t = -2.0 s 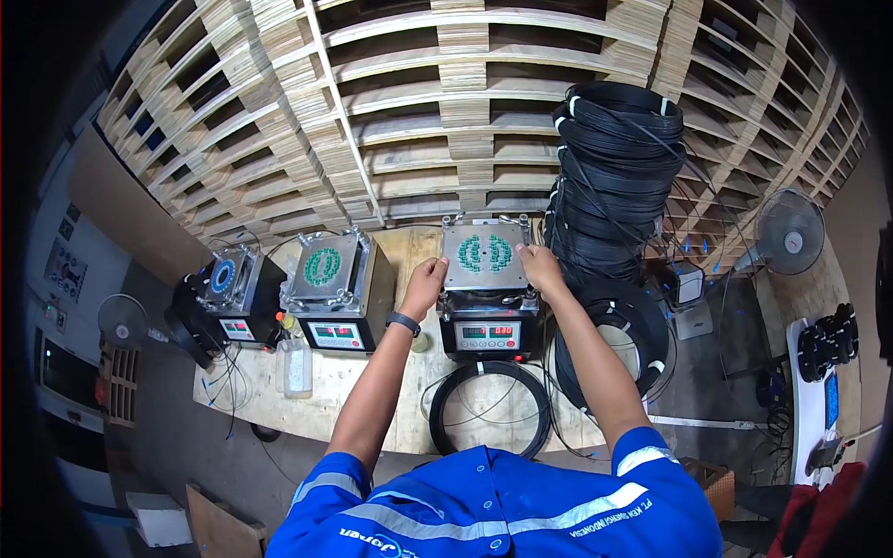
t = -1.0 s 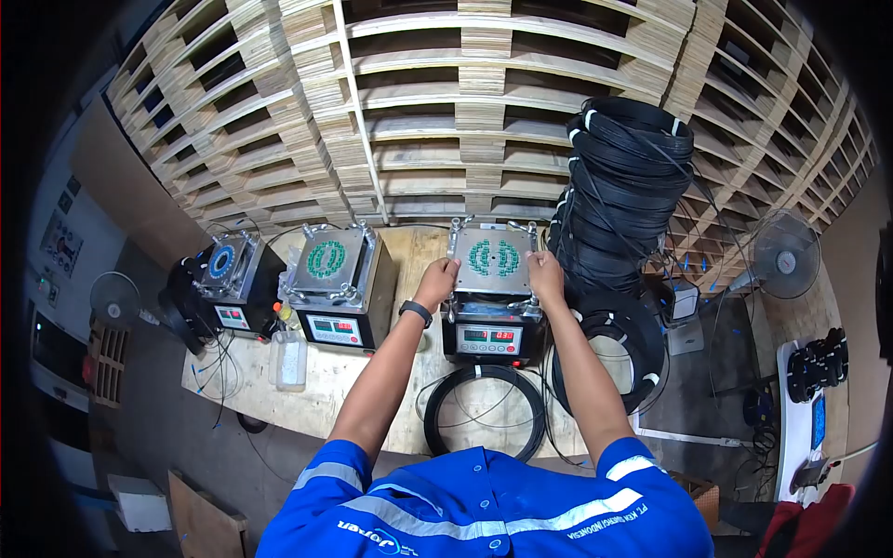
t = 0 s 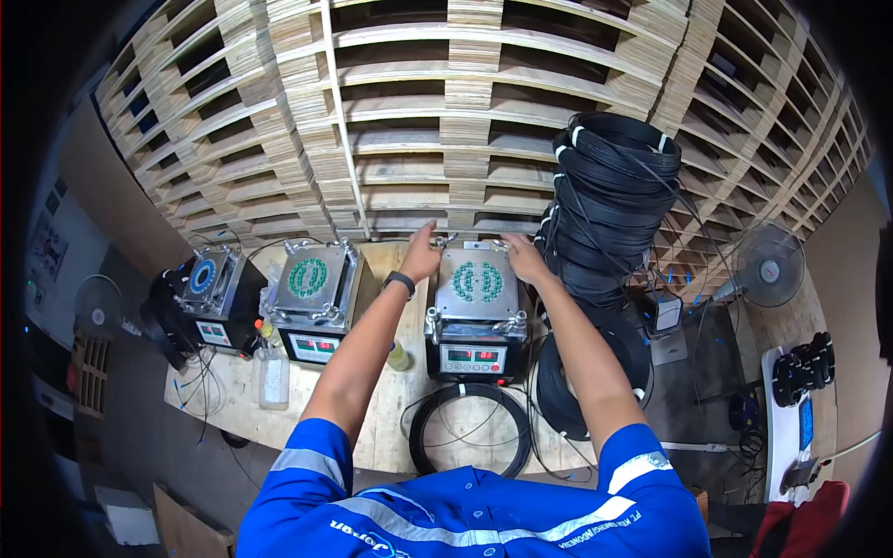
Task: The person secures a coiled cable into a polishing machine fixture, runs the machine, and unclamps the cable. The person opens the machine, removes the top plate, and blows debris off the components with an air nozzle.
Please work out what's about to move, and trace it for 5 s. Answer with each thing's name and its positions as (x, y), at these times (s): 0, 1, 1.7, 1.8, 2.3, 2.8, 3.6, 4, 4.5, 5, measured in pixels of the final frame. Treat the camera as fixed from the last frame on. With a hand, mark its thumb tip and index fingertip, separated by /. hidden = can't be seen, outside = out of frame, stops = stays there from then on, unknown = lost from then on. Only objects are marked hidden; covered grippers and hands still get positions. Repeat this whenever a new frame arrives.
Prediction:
coiled black cable with blue connectors: (470, 434) (470, 434) (470, 434) (470, 434) (470, 434) (470, 434) (469, 435) (467, 443) (466, 448) (458, 459)
left hand: (433, 249)/(432, 219) (444, 347)/(447, 311) (450, 342)/(441, 316) (455, 338)/(439, 314) (460, 333)/(438, 317) (456, 338)/(440, 316) (454, 398)/(436, 380) (437, 414)/(440, 394) (445, 411)/(443, 400) (425, 428)/(429, 415)
right hand: (509, 245)/(504, 235) (503, 330)/(513, 307) (496, 335)/(515, 316) (496, 333)/(516, 315) (499, 332)/(518, 312) (500, 334)/(520, 310) (485, 396)/(492, 381) (497, 407)/(490, 390) (481, 408)/(483, 389) (471, 425)/(469, 407)

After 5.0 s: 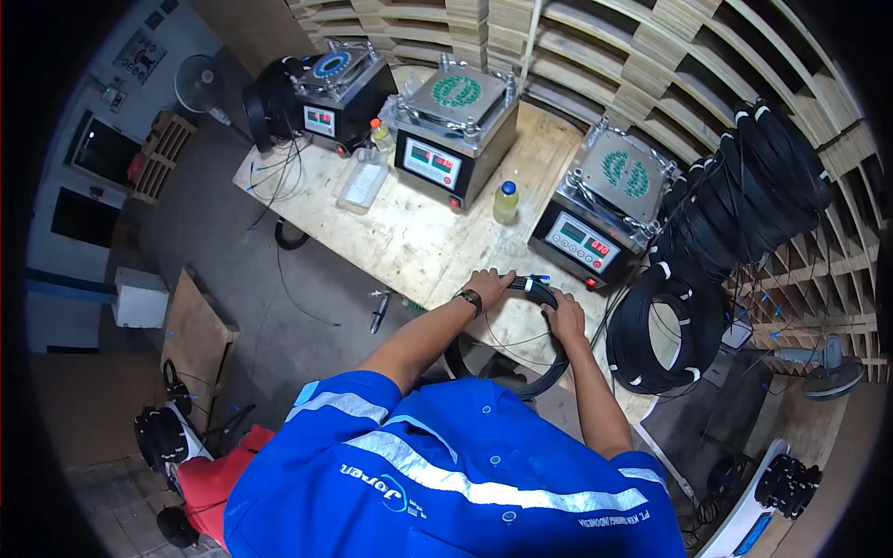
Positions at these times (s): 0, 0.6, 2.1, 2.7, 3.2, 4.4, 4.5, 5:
coiled black cable with blue connectors: (508, 338) (394, 287) (419, 131) (406, 125) (411, 122) (436, 140) stops
left hand: (500, 287)/(510, 277) (379, 242)/(389, 220) (409, 80)/(426, 66) (387, 58)/(394, 34) (428, 41)/(444, 27) (450, 61)/(455, 62) stops
right hand: (545, 308)/(552, 289) (421, 269)/(432, 242) (459, 85)/(469, 82) (475, 84)/(474, 69) (468, 49)/(470, 40) (485, 76)/(488, 78) (481, 73)/(484, 81) (474, 69)/(483, 81)

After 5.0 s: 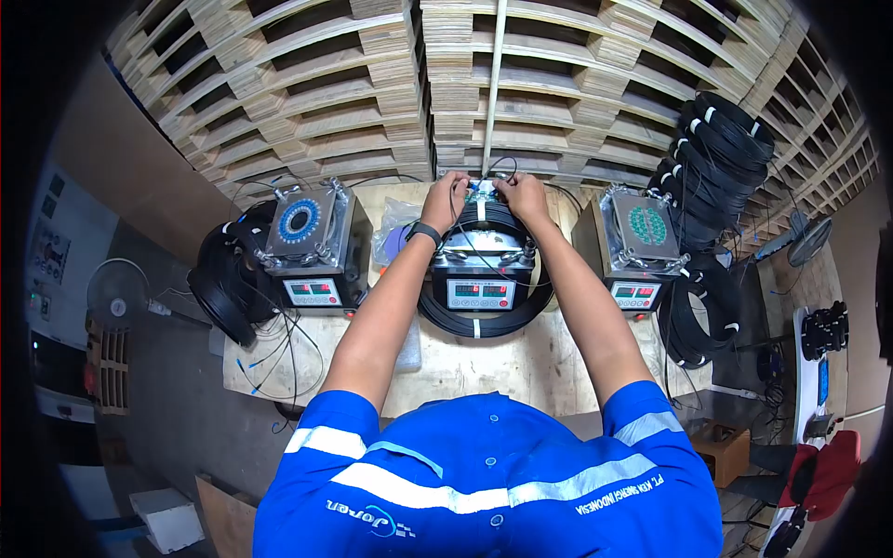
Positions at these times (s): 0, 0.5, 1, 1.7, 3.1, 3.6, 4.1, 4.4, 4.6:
left hand: (464, 181)/(465, 179) (463, 178)/(461, 179) (463, 180)/(462, 178) (465, 181)/(465, 179) (476, 186)/(471, 179) (473, 190)/(472, 182) (450, 165)/(446, 170) (468, 175)/(460, 179) (467, 172)/(460, 177)
right hand: (496, 183)/(508, 193) (496, 187)/(496, 178) (494, 188)/(490, 183) (486, 192)/(479, 181) (481, 188)/(482, 187) (488, 190)/(484, 182) (501, 171)/(510, 171) (494, 166)/(505, 177) (491, 166)/(503, 179)

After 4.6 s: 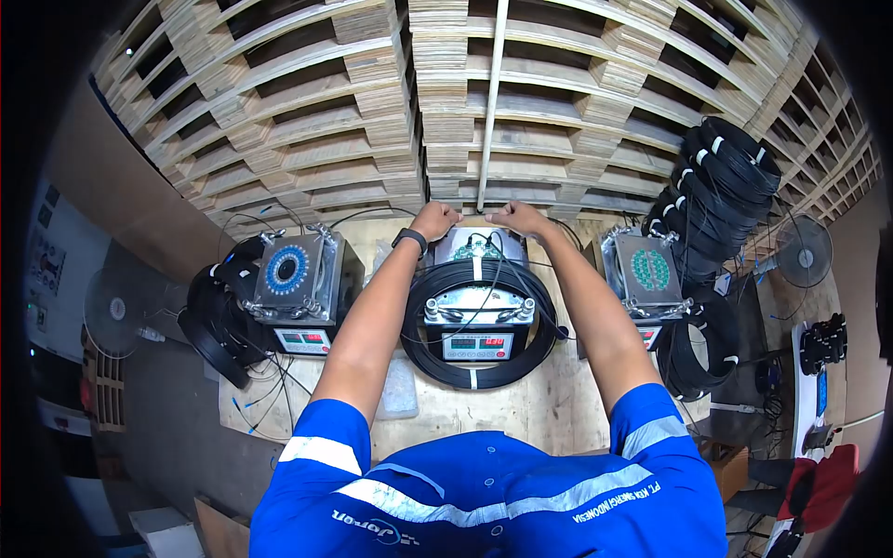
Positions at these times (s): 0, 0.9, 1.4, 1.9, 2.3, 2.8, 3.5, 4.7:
left hand: (462, 217)/(454, 222) (465, 215)/(459, 225) (460, 208)/(454, 219) (444, 205)/(444, 211) (436, 201)/(443, 210) (431, 205)/(427, 210) (428, 203)/(431, 211) (456, 323)/(468, 321)
right hand: (487, 211)/(500, 222) (487, 214)/(503, 224) (486, 215)/(493, 223) (488, 215)/(502, 219) (513, 199)/(513, 212) (527, 200)/(521, 214) (530, 213)/(525, 211) (518, 317)/(502, 315)

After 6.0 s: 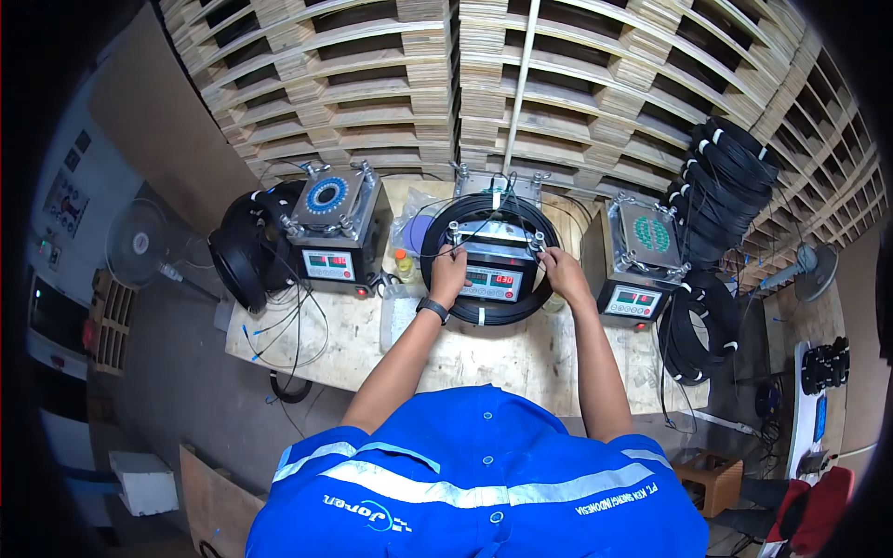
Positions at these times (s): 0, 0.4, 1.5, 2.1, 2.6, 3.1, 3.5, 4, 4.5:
left hand: (461, 246)/(463, 253) (452, 250)/(444, 254) (436, 233)/(444, 254) (481, 318)/(473, 311) (482, 321)/(475, 310) (482, 321)/(475, 312) (437, 182)/(430, 193) (458, 177)/(453, 192) (455, 181)/(454, 191)
right hand: (542, 254)/(544, 254) (542, 254)/(545, 255) (541, 261)/(557, 264) (500, 294)/(512, 300) (501, 294)/(513, 298) (499, 297)/(511, 300) (558, 196)/(555, 205) (564, 150)/(557, 156) (532, 200)/(533, 206)

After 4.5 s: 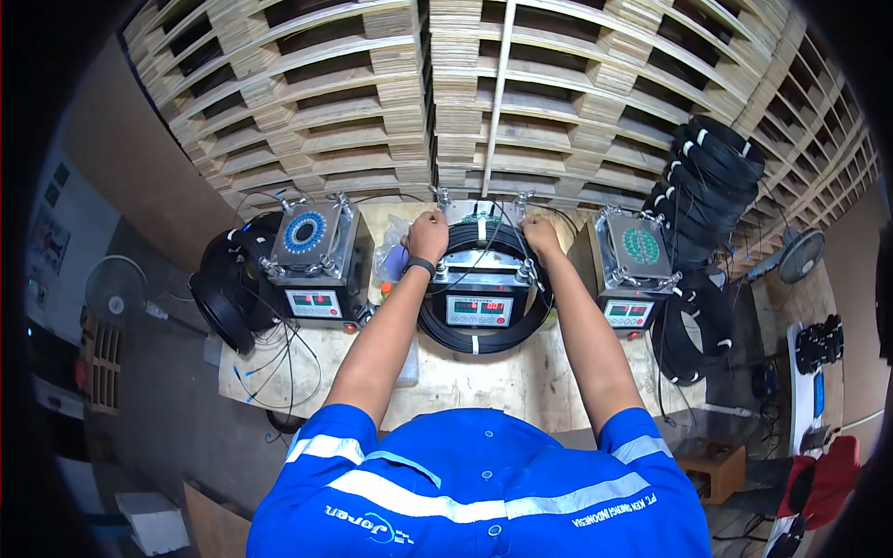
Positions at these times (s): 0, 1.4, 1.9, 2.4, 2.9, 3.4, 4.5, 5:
left hand: (437, 210)/(437, 220) (446, 223)/(445, 225) (412, 203)/(410, 214) (571, 475)/(519, 454) (506, 514)/(487, 471) (548, 490)/(498, 468) (441, 208)/(441, 216) (435, 198)/(435, 201)
right hand: (517, 222)/(519, 227) (519, 209)/(530, 217) (527, 211)/(533, 220) (529, 210)/(532, 219) (528, 208)/(533, 220) (530, 209)/(532, 222) (530, 210)/(534, 222) (527, 210)/(535, 209)

